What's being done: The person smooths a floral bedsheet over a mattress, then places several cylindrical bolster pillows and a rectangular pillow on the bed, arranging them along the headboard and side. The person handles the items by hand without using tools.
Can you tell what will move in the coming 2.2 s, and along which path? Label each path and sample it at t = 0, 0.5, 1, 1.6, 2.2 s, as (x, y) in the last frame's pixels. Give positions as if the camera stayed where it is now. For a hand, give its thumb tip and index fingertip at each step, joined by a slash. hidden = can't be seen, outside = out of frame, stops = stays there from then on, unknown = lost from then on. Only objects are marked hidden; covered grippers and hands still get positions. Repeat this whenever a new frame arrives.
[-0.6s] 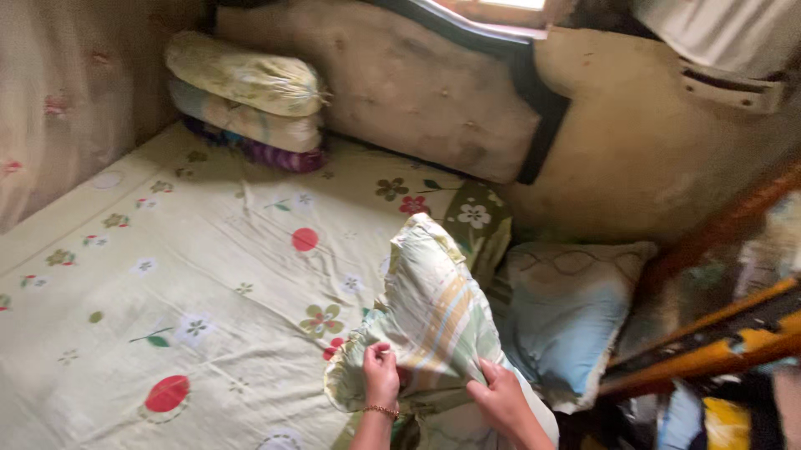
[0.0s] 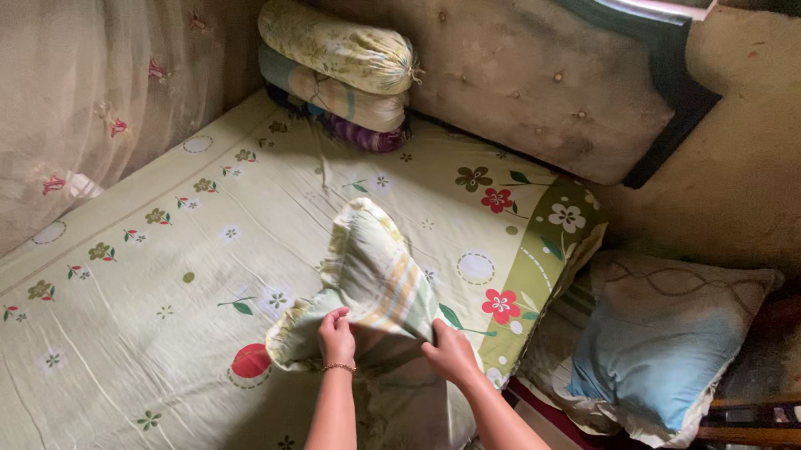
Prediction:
green striped ruffled pillow: (373, 306) (394, 323) stops
left hand: (343, 317)/(347, 309) (417, 349)/(414, 341) (464, 365)/(460, 357) (540, 366)/(534, 355) (563, 366)/(558, 355)
right hand: (426, 342)/(435, 334) (454, 362)/(458, 357) (525, 384)/(527, 381) (596, 387)/(597, 382) (617, 388)/(620, 383)

